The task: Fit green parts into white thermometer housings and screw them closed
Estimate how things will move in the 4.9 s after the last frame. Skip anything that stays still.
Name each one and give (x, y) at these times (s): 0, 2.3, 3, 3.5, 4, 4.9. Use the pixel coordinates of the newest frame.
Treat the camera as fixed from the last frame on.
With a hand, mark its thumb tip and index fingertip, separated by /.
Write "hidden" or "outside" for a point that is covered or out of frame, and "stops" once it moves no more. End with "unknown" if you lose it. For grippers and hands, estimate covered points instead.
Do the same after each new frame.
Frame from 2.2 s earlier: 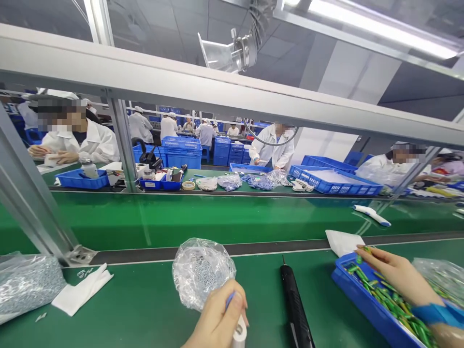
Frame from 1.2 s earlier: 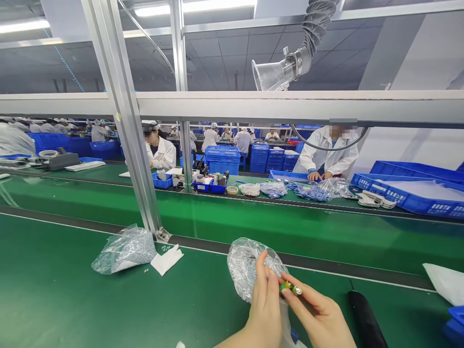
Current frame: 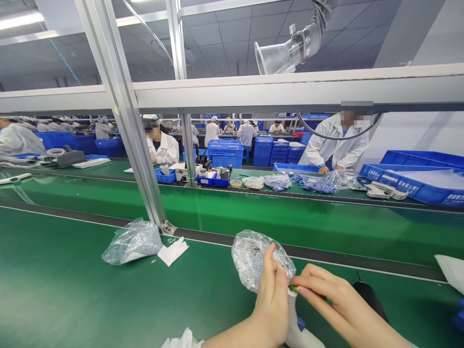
black electric screwdriver: (370, 301) hidden hidden (337, 234) (323, 241) (321, 241)

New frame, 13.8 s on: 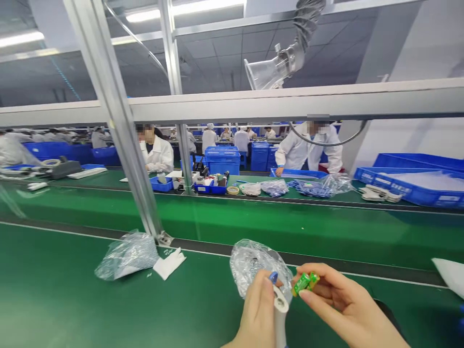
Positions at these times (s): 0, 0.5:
white thermometer housing with blue tip: (280, 314) (274, 347)
green battery-like parts: (304, 283) (283, 311)
left hand: (266, 275)/(280, 291) (272, 270)/(295, 304)
right hand: (301, 287)/(295, 274) (287, 308)/(273, 300)

